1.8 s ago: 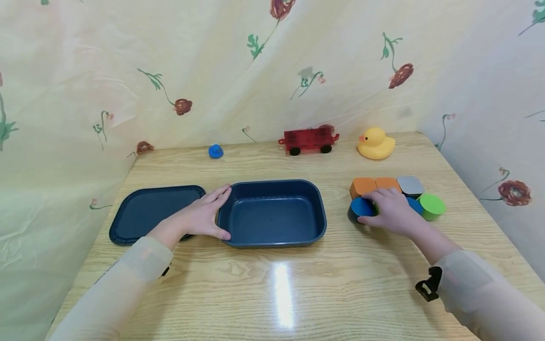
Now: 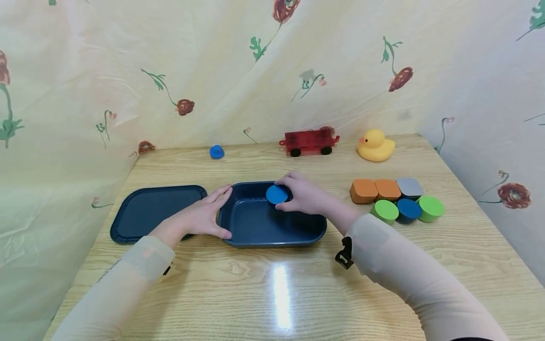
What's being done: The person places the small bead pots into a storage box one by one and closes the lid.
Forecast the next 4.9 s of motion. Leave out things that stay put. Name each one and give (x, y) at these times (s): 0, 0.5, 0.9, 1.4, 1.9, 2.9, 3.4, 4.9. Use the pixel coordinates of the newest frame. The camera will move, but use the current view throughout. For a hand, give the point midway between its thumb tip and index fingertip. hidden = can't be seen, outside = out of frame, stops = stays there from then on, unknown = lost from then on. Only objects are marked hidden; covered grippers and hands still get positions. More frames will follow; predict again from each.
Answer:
round blue bead pot: (277, 196) (254, 203) (245, 209) stops
right hand: (284, 196) (262, 203) (253, 208) (250, 207) (248, 206) (271, 198) (291, 198) (368, 202)

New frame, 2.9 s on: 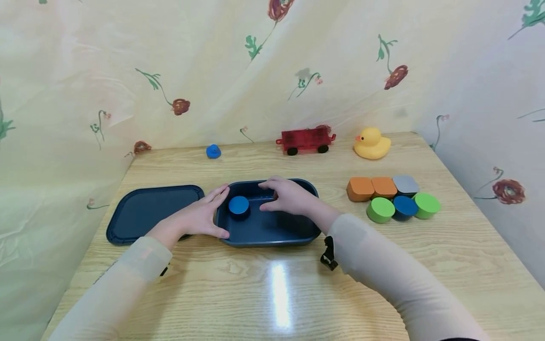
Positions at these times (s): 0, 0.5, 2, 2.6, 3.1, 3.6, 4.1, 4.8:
round green bead pot: (381, 209) (381, 209) (381, 209) (381, 209) (375, 209) (375, 212) (373, 213) (353, 202)
right hand: (268, 196) (288, 196) (365, 200) (376, 205) (379, 208) (380, 213) (380, 214) (363, 202)

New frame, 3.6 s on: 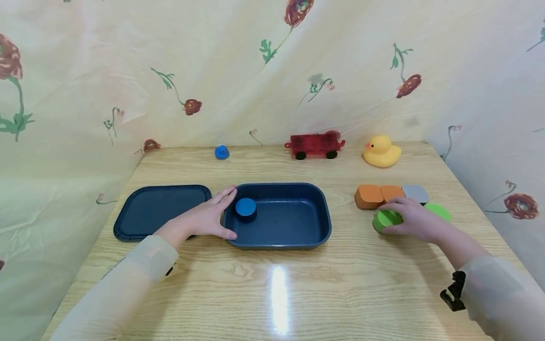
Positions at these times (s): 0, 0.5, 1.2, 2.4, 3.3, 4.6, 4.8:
round green bead pot: (387, 221) (385, 221) (366, 210) (306, 192) (276, 197) (265, 208) (264, 207)
right hand: (389, 221) (389, 222) (372, 209) (310, 191) (279, 198) (269, 208) (269, 208)

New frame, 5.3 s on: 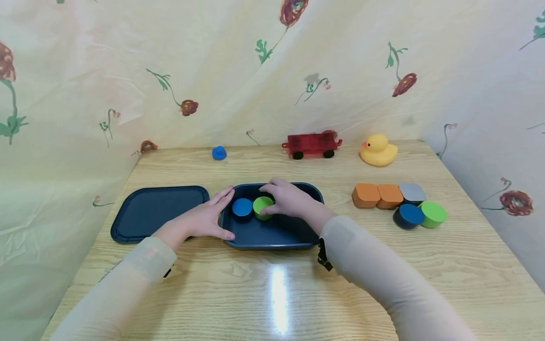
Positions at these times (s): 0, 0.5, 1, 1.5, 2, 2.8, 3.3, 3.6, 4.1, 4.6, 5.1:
round blue bead pot: (409, 216) (409, 216) (409, 216) (409, 216) (409, 216) (409, 216) (406, 213) (406, 215) (408, 217) (399, 207) (374, 194)
right hand: (269, 202) (285, 194) (318, 187) (354, 190) (384, 197) (407, 210) (409, 211) (412, 215) (412, 216) (402, 206) (378, 192)

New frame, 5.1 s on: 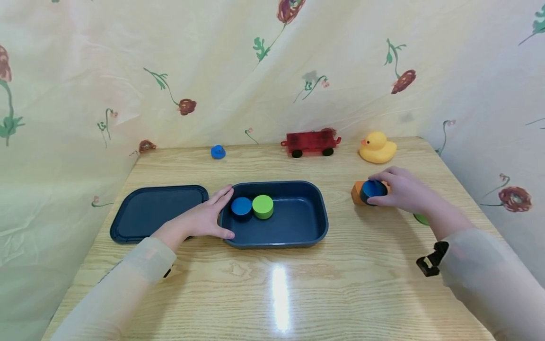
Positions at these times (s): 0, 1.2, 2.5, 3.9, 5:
round blue bead pot: (373, 192) (300, 192) (282, 205) stops
right hand: (378, 190) (305, 192) (286, 206) (313, 194) (395, 192)

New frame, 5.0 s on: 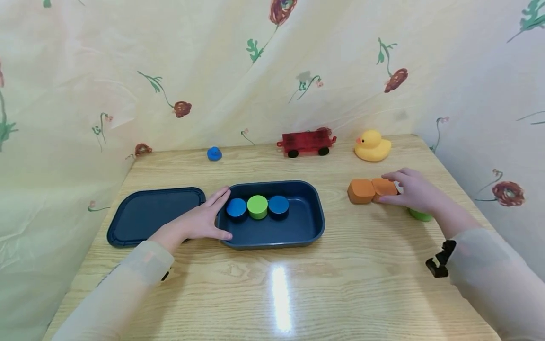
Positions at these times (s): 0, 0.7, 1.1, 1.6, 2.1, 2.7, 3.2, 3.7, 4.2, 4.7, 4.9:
round green bead pot: (421, 214) (421, 214) (425, 208) (422, 208) (403, 201) (370, 193) (335, 186) (313, 187) (303, 194) (298, 203) (298, 203)
right hand: (390, 190) (423, 201) (428, 205) (428, 205) (407, 200) (374, 190) (341, 184) (320, 186) (308, 194) (304, 203) (303, 205)

